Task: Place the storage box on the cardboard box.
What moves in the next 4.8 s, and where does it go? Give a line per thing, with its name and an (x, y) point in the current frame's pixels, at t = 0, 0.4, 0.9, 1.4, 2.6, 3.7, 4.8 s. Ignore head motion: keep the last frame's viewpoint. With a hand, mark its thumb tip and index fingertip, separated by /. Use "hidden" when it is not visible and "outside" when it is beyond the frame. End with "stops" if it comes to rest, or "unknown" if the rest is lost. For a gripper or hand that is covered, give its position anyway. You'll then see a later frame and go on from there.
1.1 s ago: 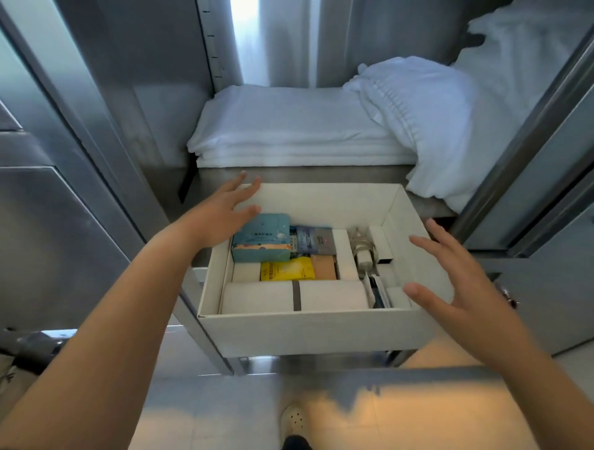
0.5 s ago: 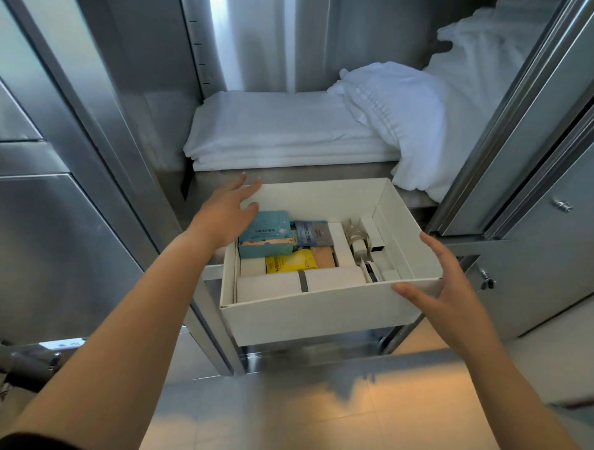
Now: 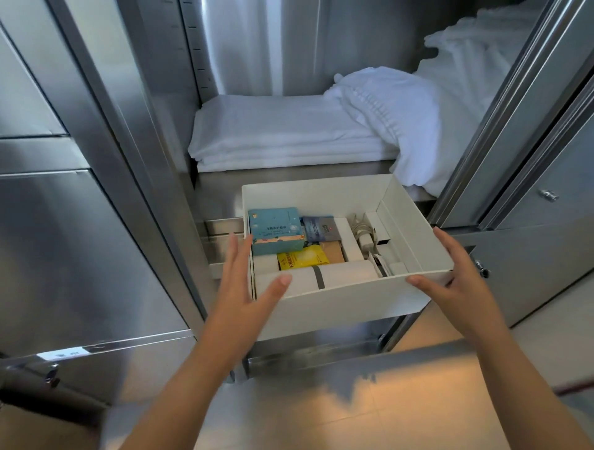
white open storage box with toiletries: (336, 256) (335, 258) (344, 254) (381, 251) outside hidden hidden
left hand: (291, 274)/(254, 227) (301, 312)/(248, 243) (304, 291)/(258, 238) (334, 289)/(288, 239) unknown
right hand: (406, 277)/(428, 227) (406, 275)/(441, 230) (403, 275)/(434, 225) (438, 255)/(458, 205) (330, 402)/(294, 302) unknown

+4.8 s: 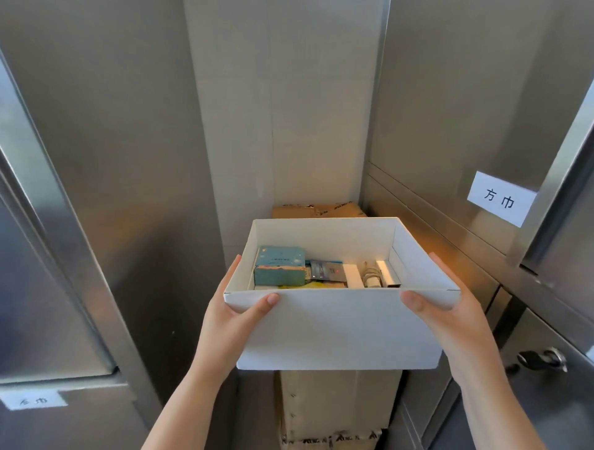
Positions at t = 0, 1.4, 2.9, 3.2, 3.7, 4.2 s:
white open storage box with toiletries: (337, 289) (340, 261) (322, 207) (320, 201) (316, 194) (313, 191)
left hand: (277, 300)/(248, 254) (304, 279)/(292, 249) (302, 219)/(293, 199) (302, 213)/(294, 194) (300, 205)/(293, 187) (299, 204)/(291, 186)
right hand: (414, 305)/(430, 247) (385, 273)/(392, 254) (355, 213)/(359, 203) (351, 207)/(355, 197) (346, 199)/(349, 191) (344, 197)/(346, 189)

